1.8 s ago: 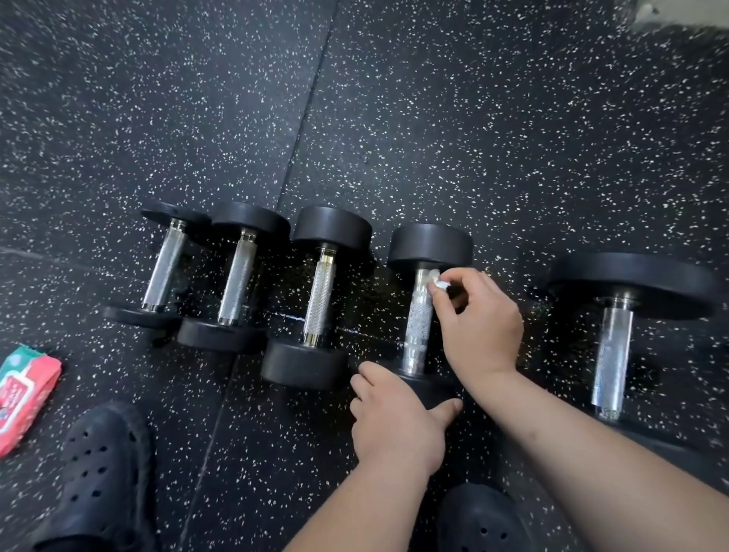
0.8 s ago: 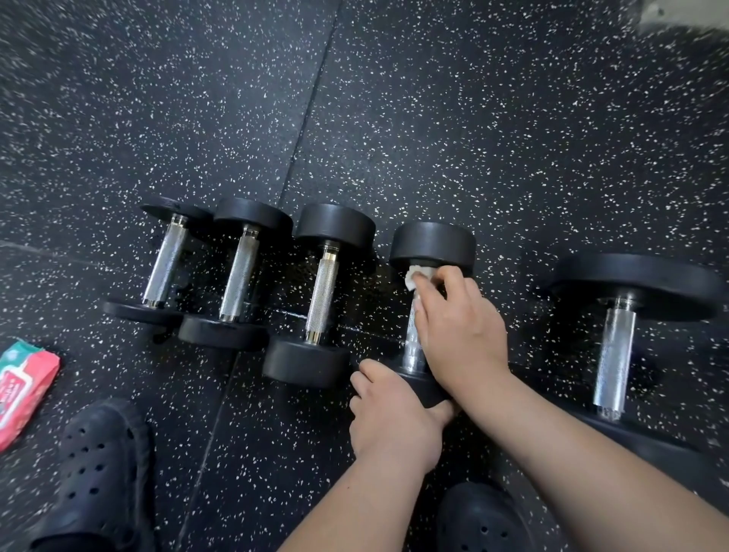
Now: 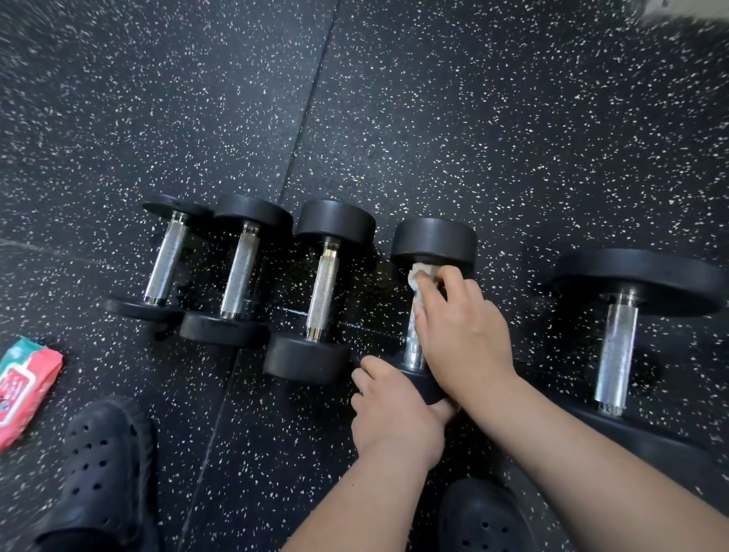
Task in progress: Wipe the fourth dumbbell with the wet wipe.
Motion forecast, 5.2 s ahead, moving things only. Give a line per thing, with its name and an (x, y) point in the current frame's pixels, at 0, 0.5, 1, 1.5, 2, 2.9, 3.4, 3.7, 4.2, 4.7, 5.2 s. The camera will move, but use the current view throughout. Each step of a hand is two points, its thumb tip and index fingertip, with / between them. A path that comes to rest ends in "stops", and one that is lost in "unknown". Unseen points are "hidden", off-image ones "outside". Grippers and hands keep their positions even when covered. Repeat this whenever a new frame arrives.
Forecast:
small white wet wipe: (420, 275) (429, 274) (433, 282) (439, 279) (437, 282) (411, 283) (410, 283) (411, 285) (436, 292) (424, 294) (410, 301)
left hand: (456, 397)/(382, 370) (456, 398)/(379, 369) (458, 395)/(381, 369) (461, 394)/(382, 370) (460, 397)/(382, 371) (462, 396)/(379, 368) (460, 396)/(381, 369) (461, 396)/(382, 370) (461, 395)/(382, 370) (439, 399)/(382, 372) (461, 398)/(383, 371)
right hand: (424, 305)/(428, 279) (424, 308)/(432, 278) (432, 306)/(435, 279) (437, 287)/(445, 277) (435, 279)/(423, 284) (444, 282)/(410, 276) (449, 284)/(412, 280) (451, 285)/(419, 281) (443, 300)/(425, 281) (428, 329)/(428, 287) (421, 319)/(419, 286)

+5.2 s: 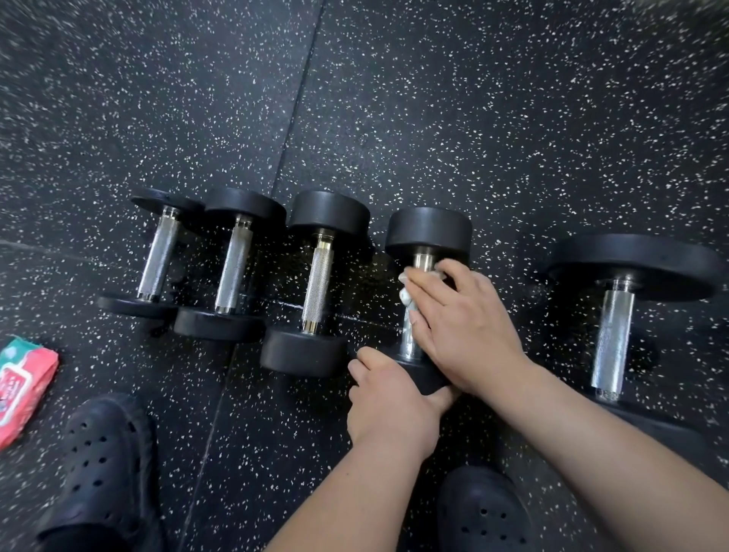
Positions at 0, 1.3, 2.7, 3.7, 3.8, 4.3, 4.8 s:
small white wet wipe: (406, 291) (407, 288) (429, 299) (405, 287) (405, 286) (403, 287) (429, 285)
right hand: (417, 309)/(414, 277) (418, 315)/(414, 276) (435, 291)/(432, 288) (447, 269)/(414, 285) (446, 268)/(412, 284) (447, 274)/(411, 286) (434, 299)/(420, 281)

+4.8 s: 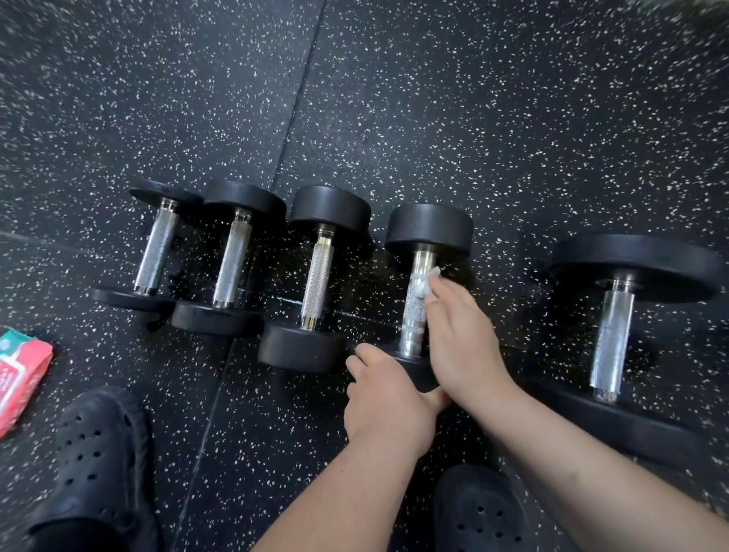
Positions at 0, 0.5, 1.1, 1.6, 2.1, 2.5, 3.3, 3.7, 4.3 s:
small white wet wipe: (429, 281) (402, 287) (403, 284) (413, 292) (419, 291) (425, 297) (399, 298) (415, 313) (401, 301)
left hand: (447, 386)/(377, 360) (447, 387)/(380, 359) (454, 388)/(378, 358) (411, 375)/(377, 358) (434, 383)/(377, 358) (452, 383)/(377, 361) stops
right hand: (435, 295)/(420, 278) (408, 327)/(409, 286) (397, 330)/(406, 301) (405, 363)/(412, 302) (421, 332)/(425, 287) (436, 322)/(426, 293) (456, 265)/(398, 294) (460, 274)/(419, 298) (453, 272)/(407, 297)

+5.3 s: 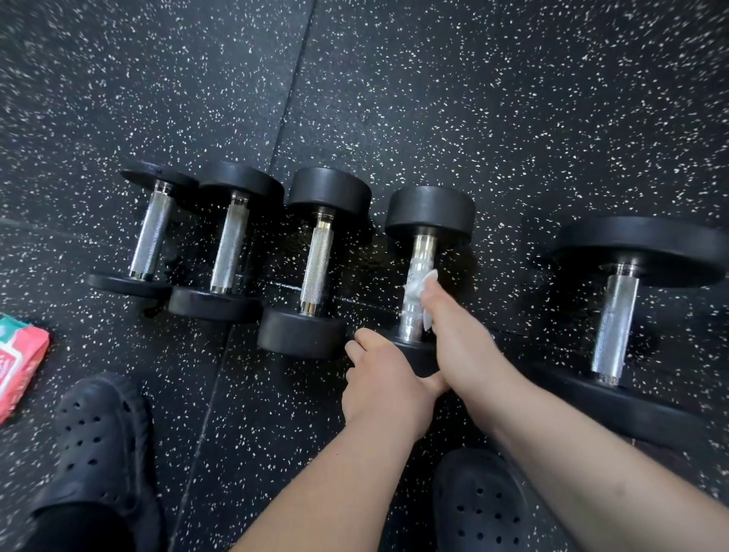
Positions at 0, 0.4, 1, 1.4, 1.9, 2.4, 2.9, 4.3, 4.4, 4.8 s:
small white wet wipe: (424, 294) (412, 307) (408, 280) (399, 289) (398, 302) (395, 312) (407, 306) (397, 307) (400, 310) (427, 300)
left hand: (442, 372)/(380, 348) (456, 371)/(380, 348) (456, 373)/(377, 345) (458, 372)/(377, 345) (461, 372)/(379, 347) (459, 373)/(379, 346) stops
right hand: (421, 286)/(401, 278) (433, 319)/(414, 296) (426, 285)/(428, 282) (416, 293)/(415, 292) (401, 296)/(399, 305) (399, 299)/(404, 311) (426, 303)/(422, 301) (429, 307)/(418, 297) (430, 304)/(425, 298) (428, 308)/(426, 296)

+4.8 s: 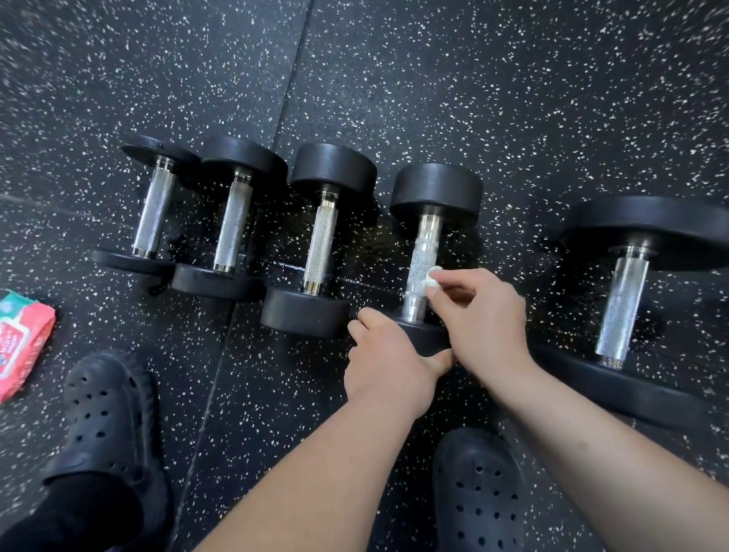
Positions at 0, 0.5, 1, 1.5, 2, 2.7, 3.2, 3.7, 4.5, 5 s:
small white wet wipe: (432, 280) (410, 288) (413, 281) (398, 297) (401, 299) (403, 303) (402, 311) (425, 317) (394, 306) (396, 307)
left hand: (457, 354)/(380, 327) (459, 353)/(382, 327) (468, 350)/(370, 313) (453, 355)/(372, 316) (455, 356)/(382, 329) stops
right hand: (432, 288)/(430, 277) (421, 284)/(417, 277) (427, 276)/(422, 268) (407, 294)/(408, 290) (410, 293)/(405, 293) (406, 299)/(400, 295) (416, 308)/(404, 306) (438, 312)/(429, 312) (447, 338)/(425, 327) (443, 331)/(409, 318)

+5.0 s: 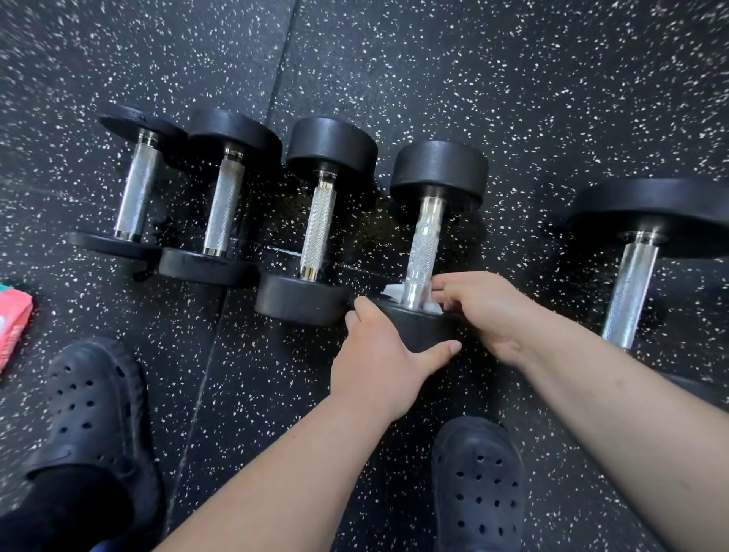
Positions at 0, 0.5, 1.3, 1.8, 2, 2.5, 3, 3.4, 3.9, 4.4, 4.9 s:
small white wet wipe: (399, 294) (424, 304) hidden hidden hidden hidden (411, 294) (434, 283) (402, 276) (402, 274) (431, 292)
right hand: (448, 319)/(412, 305) (432, 310)/(419, 307) (398, 283)/(401, 289) (378, 287)/(412, 289) (374, 284)/(412, 278) (383, 288)/(417, 286) (414, 283)/(421, 291) (435, 294)/(437, 291) (431, 285)/(410, 282) (440, 247)/(403, 271) (429, 299)/(428, 294)

